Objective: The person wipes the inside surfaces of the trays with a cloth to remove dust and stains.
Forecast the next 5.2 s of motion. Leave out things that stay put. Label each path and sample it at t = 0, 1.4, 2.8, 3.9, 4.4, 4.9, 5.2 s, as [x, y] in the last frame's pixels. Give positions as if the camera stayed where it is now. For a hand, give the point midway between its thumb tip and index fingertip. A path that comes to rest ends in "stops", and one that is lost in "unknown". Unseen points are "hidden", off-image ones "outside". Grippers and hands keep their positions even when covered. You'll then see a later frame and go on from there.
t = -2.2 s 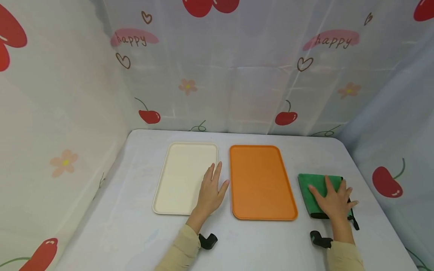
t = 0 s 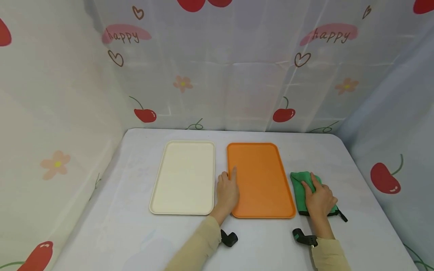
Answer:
green cloth with black trim: [311, 193] [311, 187] [314, 172] [285, 150] [283, 138] [279, 137] [272, 139]
left hand: [237, 174] [233, 162] [223, 156] [219, 158] stops
right hand: [310, 178] [316, 170] [323, 155] [295, 130] [289, 118] [282, 117] [273, 119]

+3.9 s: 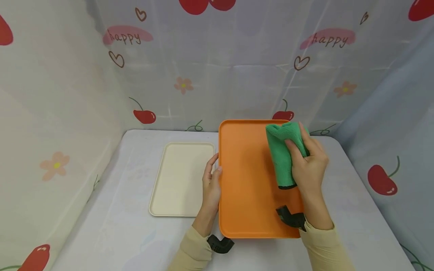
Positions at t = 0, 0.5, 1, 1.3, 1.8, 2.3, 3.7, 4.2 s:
green cloth with black trim: [288, 151] [284, 139] [281, 139] [274, 140] [257, 142] [243, 145] [268, 147] [282, 149]
right hand: [296, 132] [290, 120] [282, 119] [274, 121] [255, 123] [238, 127] [265, 128] [281, 129]

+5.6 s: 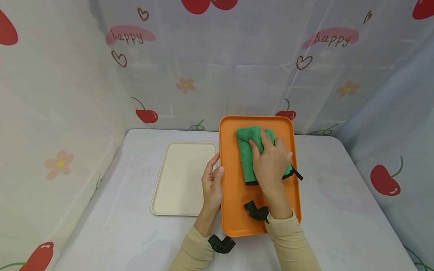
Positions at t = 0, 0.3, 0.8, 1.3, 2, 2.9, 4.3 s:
green cloth with black trim: [259, 153] [249, 155] [244, 158] [247, 158] [268, 154] [279, 155] [245, 163]
right hand: [257, 134] [246, 136] [240, 139] [242, 138] [266, 135] [278, 135] [241, 143]

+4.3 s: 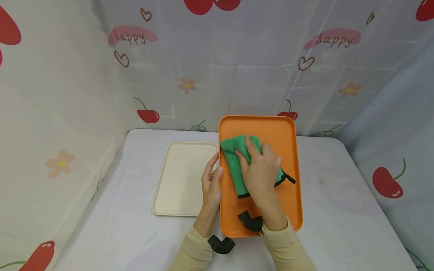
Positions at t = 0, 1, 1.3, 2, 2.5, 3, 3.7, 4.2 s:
green cloth with black trim: [246, 163] [252, 164] [263, 163] [282, 163] [278, 164] [265, 165] [245, 172] [244, 172]
right hand: [242, 143] [248, 144] [261, 143] [282, 143] [277, 145] [263, 146] [240, 151] [238, 152]

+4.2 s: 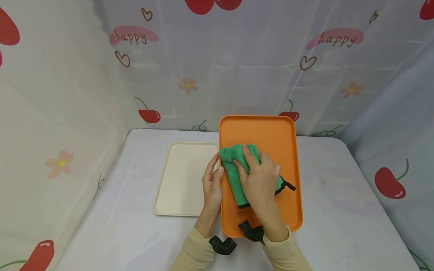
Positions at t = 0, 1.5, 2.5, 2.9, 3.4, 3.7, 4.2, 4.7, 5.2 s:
green cloth with black trim: [245, 172] [280, 170] [270, 171] [259, 173] [243, 179] [242, 179] [247, 179] [266, 176] [279, 175]
right hand: [240, 152] [281, 151] [271, 153] [257, 154] [238, 159] [238, 160] [243, 159] [266, 157] [282, 156]

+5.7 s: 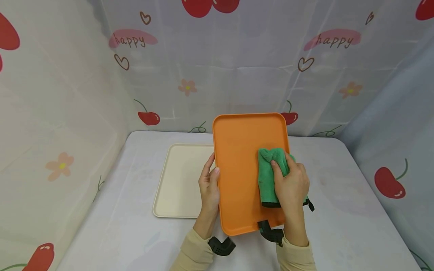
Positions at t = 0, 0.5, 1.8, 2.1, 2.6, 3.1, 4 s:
green cloth with black trim: [278, 175] [272, 177] [242, 184] [244, 184] [253, 183] [272, 180] [276, 180]
right hand: [281, 157] [274, 158] [239, 164] [240, 164] [250, 163] [272, 161] [279, 161]

